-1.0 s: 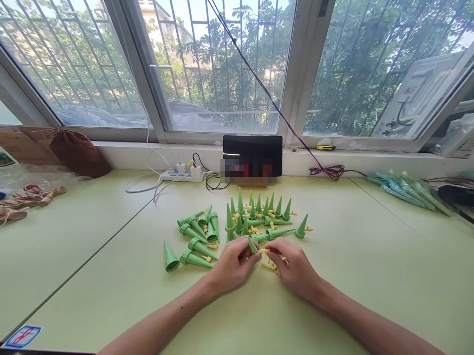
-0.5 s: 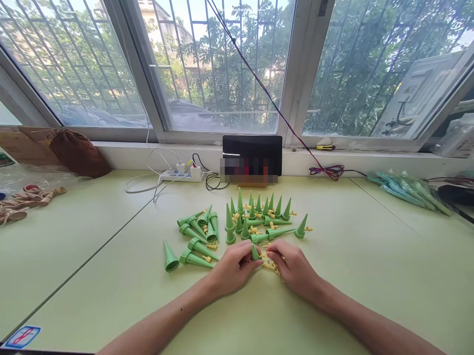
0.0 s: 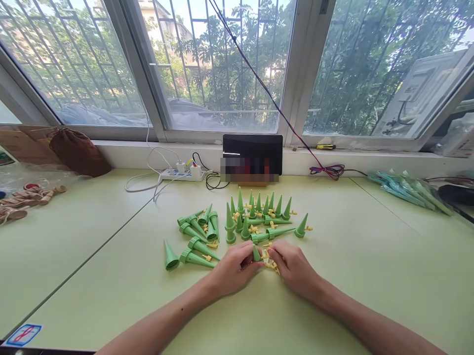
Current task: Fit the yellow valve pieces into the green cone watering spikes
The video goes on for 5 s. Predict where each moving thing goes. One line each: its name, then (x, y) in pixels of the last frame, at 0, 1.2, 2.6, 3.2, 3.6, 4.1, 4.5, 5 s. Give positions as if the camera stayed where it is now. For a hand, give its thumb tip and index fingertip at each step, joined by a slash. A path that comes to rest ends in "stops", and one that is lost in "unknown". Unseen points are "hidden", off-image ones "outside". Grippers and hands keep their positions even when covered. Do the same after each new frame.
right hand: (271, 248)/(278, 265) (269, 253)/(274, 265) (269, 252)/(272, 265) (269, 252)/(266, 256) (270, 254)/(268, 259) (270, 253)/(278, 269) (268, 252)/(268, 258) (268, 253)/(269, 261)

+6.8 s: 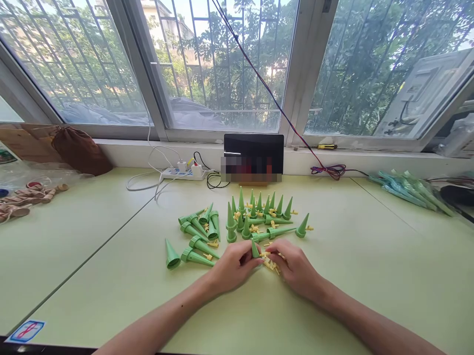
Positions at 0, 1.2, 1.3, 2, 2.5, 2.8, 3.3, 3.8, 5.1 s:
left hand: (261, 259)/(257, 261) (263, 262)/(263, 261) (263, 259)/(263, 259) (259, 249)/(253, 259) (263, 255)/(254, 265) (264, 259)/(264, 261) (265, 260)/(265, 261) (264, 249)/(259, 255) (265, 262)/(267, 260)
right hand: (271, 253)/(268, 259) (272, 252)/(280, 268) (272, 251)/(280, 267) (270, 250)/(269, 255) (271, 252)/(279, 267) (270, 253)/(282, 269) (272, 252)/(283, 270) (271, 251)/(267, 255) (273, 250)/(275, 263)

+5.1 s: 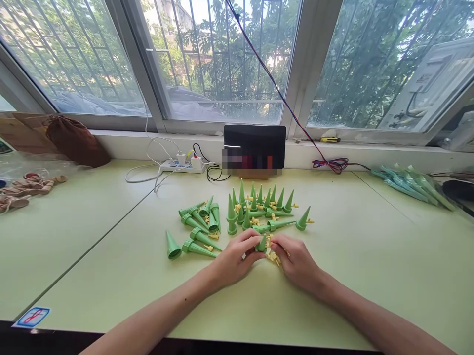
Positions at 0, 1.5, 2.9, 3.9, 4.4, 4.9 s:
left hand: (265, 254)/(267, 251) (262, 247)/(272, 243) (270, 249)/(263, 260) (264, 252)/(263, 260) (266, 248)/(264, 256) (257, 250)/(256, 235)
right hand: (273, 242)/(274, 255) (268, 240)/(273, 257) (270, 248)/(274, 263) (270, 250)/(287, 262) (269, 247)/(281, 261) (274, 237)/(272, 246)

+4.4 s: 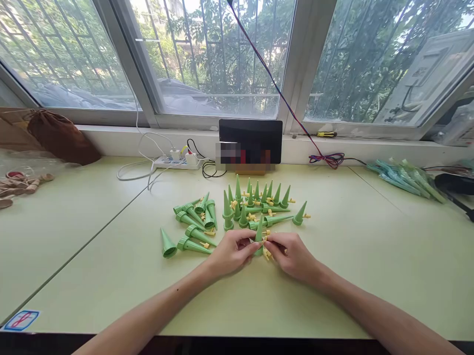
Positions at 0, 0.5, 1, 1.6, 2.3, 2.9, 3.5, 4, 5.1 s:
green cone watering spike: (258, 239) (251, 244) (248, 253) (245, 258) stops
left hand: (263, 244)/(260, 251) (253, 246)/(252, 232) (249, 247)/(255, 242) (244, 233)/(249, 237) (245, 231)/(249, 235) (246, 232)/(250, 236) (255, 238)/(256, 242) (255, 240)/(256, 248) (255, 243)/(257, 249)
right hand: (266, 243)/(278, 256) (270, 233)/(269, 242) (270, 232)/(271, 244) (270, 231)/(271, 242) (271, 231)/(267, 237) (270, 232)/(268, 239) (266, 241)/(260, 244) stops

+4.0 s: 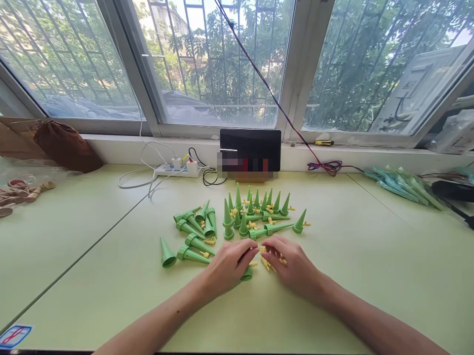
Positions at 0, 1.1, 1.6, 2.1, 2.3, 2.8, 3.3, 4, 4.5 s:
green cone watering spike: (247, 271) (247, 271) (247, 271) (247, 271) (247, 271) (245, 261) (248, 252) (250, 248) (254, 248)
left hand: (256, 249)/(257, 257) (256, 252)/(258, 258) (257, 251)/(251, 265) (261, 258)/(252, 267) (262, 259)/(251, 266) (259, 259)/(248, 264) (252, 244)/(252, 250) (251, 241)/(253, 247) (259, 253)/(259, 244)

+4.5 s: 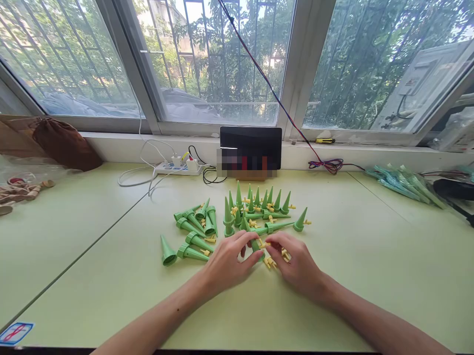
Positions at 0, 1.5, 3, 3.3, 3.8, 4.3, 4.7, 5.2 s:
left hand: (259, 251)/(259, 242) (255, 259)/(263, 240) stops
right hand: (269, 247)/(265, 247) (268, 246)/(266, 248) (266, 248)/(269, 256) (265, 250)/(270, 258) (265, 250)/(267, 253) (266, 248)/(267, 252) (266, 246)/(271, 257) (266, 248)/(267, 253)

